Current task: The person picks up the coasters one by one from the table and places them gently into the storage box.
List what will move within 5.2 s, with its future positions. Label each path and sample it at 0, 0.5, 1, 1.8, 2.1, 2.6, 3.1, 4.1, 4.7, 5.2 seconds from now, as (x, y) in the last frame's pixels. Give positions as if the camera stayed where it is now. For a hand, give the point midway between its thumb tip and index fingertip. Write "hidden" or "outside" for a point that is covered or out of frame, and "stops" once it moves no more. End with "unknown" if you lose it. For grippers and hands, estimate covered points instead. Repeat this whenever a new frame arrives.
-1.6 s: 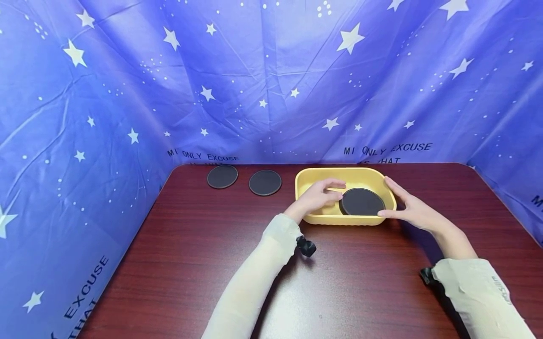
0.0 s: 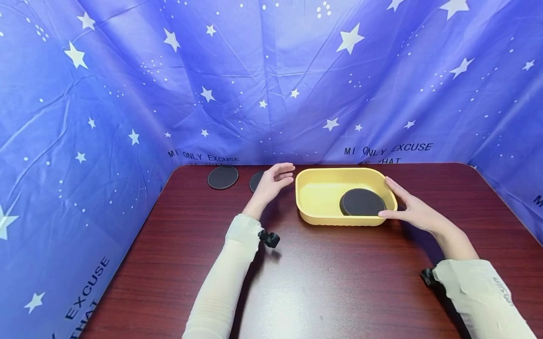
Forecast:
round black coaster: (257, 181) (257, 181) (257, 181) (266, 183) (266, 182) (269, 182) (267, 182) (264, 182) (266, 178) (270, 173)
left hand: (296, 172) (278, 170) (267, 172) (263, 180) (265, 183) (268, 185) (267, 183) (257, 181) (258, 176) (262, 171)

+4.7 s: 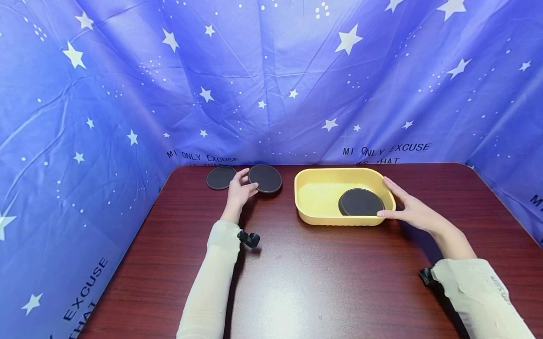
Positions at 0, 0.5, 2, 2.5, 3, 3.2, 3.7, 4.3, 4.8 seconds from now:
round black coaster: (265, 178) (270, 173) (303, 176) (318, 181) (331, 186) (337, 188) (346, 193) (350, 198) (355, 200)
left hand: (257, 177) (261, 171) (291, 174) (305, 178) (320, 180) (325, 181) (336, 185) (339, 190) (341, 192)

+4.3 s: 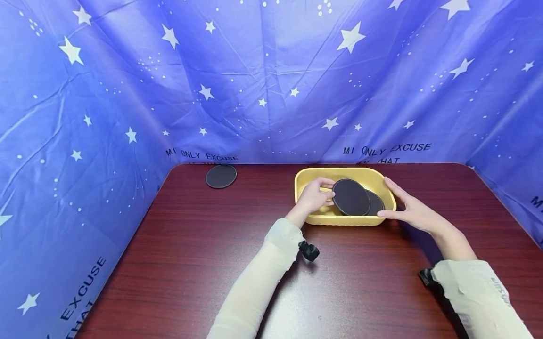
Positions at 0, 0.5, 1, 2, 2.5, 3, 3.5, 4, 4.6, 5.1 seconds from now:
round black coaster: (350, 198) (356, 200) (357, 200) (363, 202) stops
left hand: (340, 189) (342, 192) (344, 194) (348, 199) (348, 199) (349, 198) (349, 197) (346, 188) (330, 182) (303, 176)

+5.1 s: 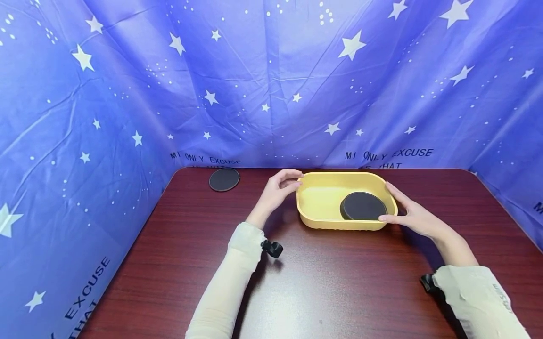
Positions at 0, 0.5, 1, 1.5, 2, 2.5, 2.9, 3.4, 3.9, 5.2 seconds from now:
round black coaster: (224, 180) (224, 180) (224, 180) (224, 180) (224, 180) (225, 178) (227, 177) (226, 178) (225, 180) (251, 175)
left hand: (304, 179) (275, 171) (250, 168) (234, 166) (222, 173) (221, 181) (226, 181) (225, 181) (219, 180) (243, 172)

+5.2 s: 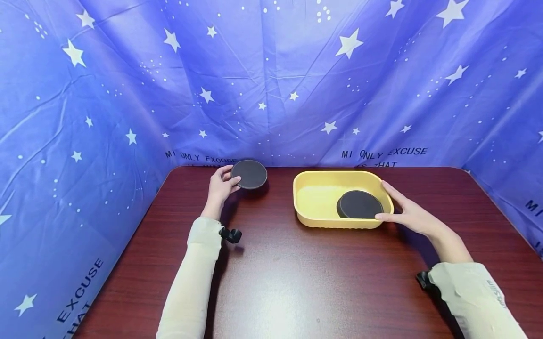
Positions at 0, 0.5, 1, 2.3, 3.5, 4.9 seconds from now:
round black coaster: (249, 174) (264, 174) (278, 178) (317, 188) (339, 195) (352, 201)
left hand: (239, 171) (254, 171) (268, 173) (308, 181) (330, 186) (340, 196)

